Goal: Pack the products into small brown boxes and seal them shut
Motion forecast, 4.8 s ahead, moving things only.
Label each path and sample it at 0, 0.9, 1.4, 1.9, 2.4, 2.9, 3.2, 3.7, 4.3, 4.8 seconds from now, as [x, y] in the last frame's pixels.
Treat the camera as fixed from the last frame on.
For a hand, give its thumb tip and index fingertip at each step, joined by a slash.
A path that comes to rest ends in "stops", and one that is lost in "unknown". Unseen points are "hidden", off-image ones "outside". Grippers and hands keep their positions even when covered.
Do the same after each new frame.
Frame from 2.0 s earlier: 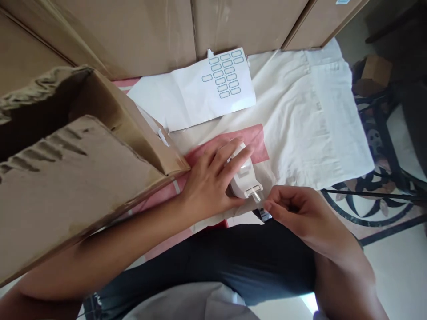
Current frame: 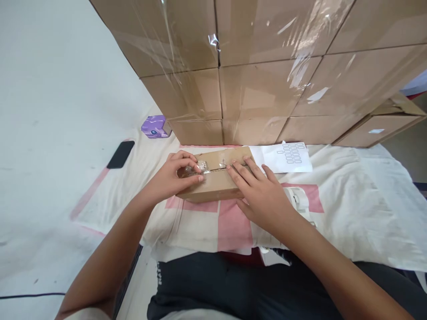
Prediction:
white sheet of sticker labels: [286, 158] [286, 158] [286, 158] [280, 160] [309, 166] [302, 167] [302, 167] [304, 170] [298, 167] [296, 158]
left hand: [206, 177]/[200, 175] [210, 168]/[208, 152] [202, 165]/[205, 153] [332, 182]/[341, 184] [329, 172]/[335, 162] [318, 173]/[324, 170] [315, 172]/[325, 170] [315, 173]/[325, 172] [322, 171]/[315, 173] [308, 161]/[306, 168]
right hand: [241, 192]/[228, 168] [240, 191]/[228, 169] [291, 167]/[292, 145] [297, 159]/[302, 163] [332, 176]/[325, 178] [326, 177]/[316, 178] [326, 178]/[317, 179] [327, 179]/[314, 180] [322, 178]/[311, 179] [331, 159]/[317, 164]

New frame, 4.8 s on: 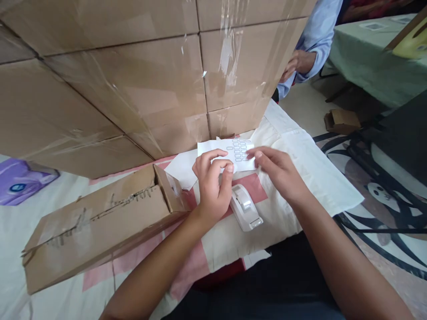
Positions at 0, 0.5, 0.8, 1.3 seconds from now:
small brown cardboard box: [105, 226] [105, 226] [105, 226] [116, 251]
small white sticker label: [231, 168] [246, 181] [219, 188] [177, 238]
left hand: [229, 165]/[232, 170] [247, 182]/[245, 182] [156, 200]/[140, 171] [129, 247]/[133, 206]
right hand: [252, 151]/[246, 156] [244, 182]/[254, 184] [217, 184]/[222, 193] [174, 243]/[180, 238]

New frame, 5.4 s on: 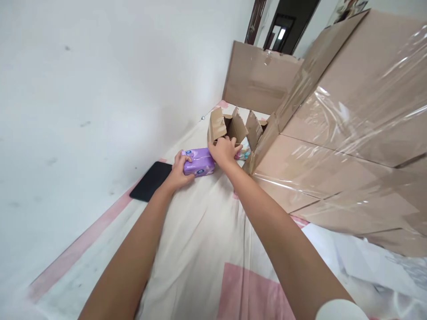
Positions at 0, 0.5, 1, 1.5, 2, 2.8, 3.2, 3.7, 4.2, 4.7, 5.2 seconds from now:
small brown cardboard box: [227, 130] [221, 141] [215, 172] outside outside outside outside outside outside outside outside
purple tissue pack: [198, 162] [190, 171] [184, 239] outside outside outside hidden hidden hidden outside [234, 295]
left hand: [194, 176]/[190, 163] [181, 159]/[178, 154] [184, 214]/[160, 189] outside/[193, 273] [299, 190]/[269, 157] outside/[223, 288] outside outside/[304, 276] unknown
right hand: [212, 142]/[215, 146] [209, 167]/[211, 170] [211, 229]/[215, 231] outside outside outside unknown

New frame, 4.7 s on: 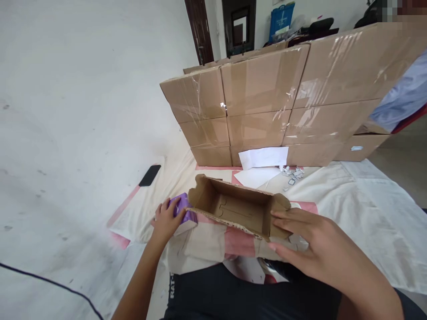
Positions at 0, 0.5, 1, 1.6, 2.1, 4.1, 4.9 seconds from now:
small brown cardboard box: [237, 209] [235, 210] [236, 211] [246, 214] [237, 205] [220, 197] [220, 197]
purple tissue pack: [181, 212] [178, 200] [194, 205] [230, 214] [225, 200] stops
right hand: [272, 238]/[268, 224] [269, 228]/[274, 233] [268, 227]/[270, 227] [278, 224]/[275, 214] [274, 222]/[268, 212] [308, 224]/[307, 234] [303, 223]/[325, 250]

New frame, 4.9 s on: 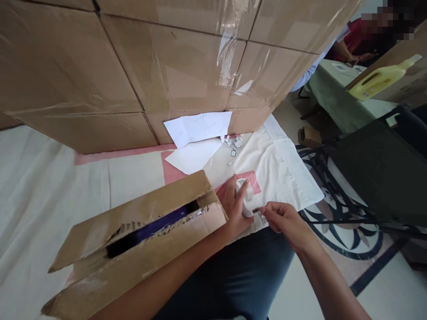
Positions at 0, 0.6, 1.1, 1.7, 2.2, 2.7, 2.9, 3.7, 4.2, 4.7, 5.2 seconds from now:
small brown cardboard box: [137, 242] [137, 242] [137, 242] [137, 242] [137, 242] [147, 226] [150, 224] [142, 232] [128, 236] [115, 245] [115, 245]
white sheet of sticker labels: [198, 127] [198, 127] [198, 127] [198, 127] [198, 127] [198, 127] [198, 127] [198, 127] [209, 153] [246, 190] [261, 199]
strip of clear tape: [257, 211] [261, 222] [256, 216] [265, 246] [193, 319] [140, 219] [145, 214] [109, 233] stops
left hand: [253, 214]/[248, 181] [252, 214]/[249, 182] [253, 214]/[249, 182] [267, 251]/[268, 229] unknown
right hand: [259, 206]/[274, 221] [259, 218]/[272, 235] [252, 213]/[264, 229] [262, 247]/[260, 257] [224, 228]/[222, 216] [175, 225]/[165, 193] [173, 224]/[164, 192] [189, 211]/[173, 194] [229, 148]/[230, 143] [261, 183]/[252, 192] [267, 188]/[258, 193]

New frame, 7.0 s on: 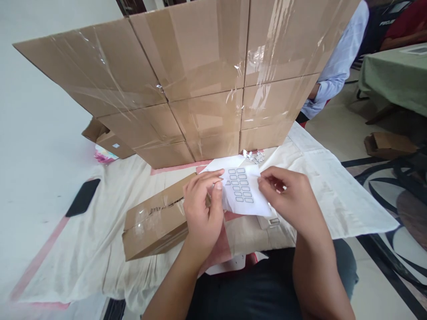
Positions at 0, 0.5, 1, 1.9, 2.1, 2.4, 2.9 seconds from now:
small brown cardboard box: [161, 218] [161, 218] [161, 218] [170, 228] [170, 227] stops
white sheet of sticker labels: [244, 190] [259, 162] stops
small white sticker label: [221, 180] [219, 186] [231, 200] [213, 219] [211, 225] [210, 225] [208, 221]
left hand: [218, 184]/[225, 183] [216, 189]/[221, 189] [227, 201]/[228, 201] [170, 236]/[178, 208] [174, 237]/[180, 208] [174, 236]/[179, 208] [178, 239]/[182, 207]
right hand: [261, 178]/[259, 185] [269, 165]/[266, 158] [235, 190]/[238, 206] [218, 216]/[217, 221] [213, 222]/[212, 225] [209, 229]/[211, 226] [205, 224]/[211, 198]

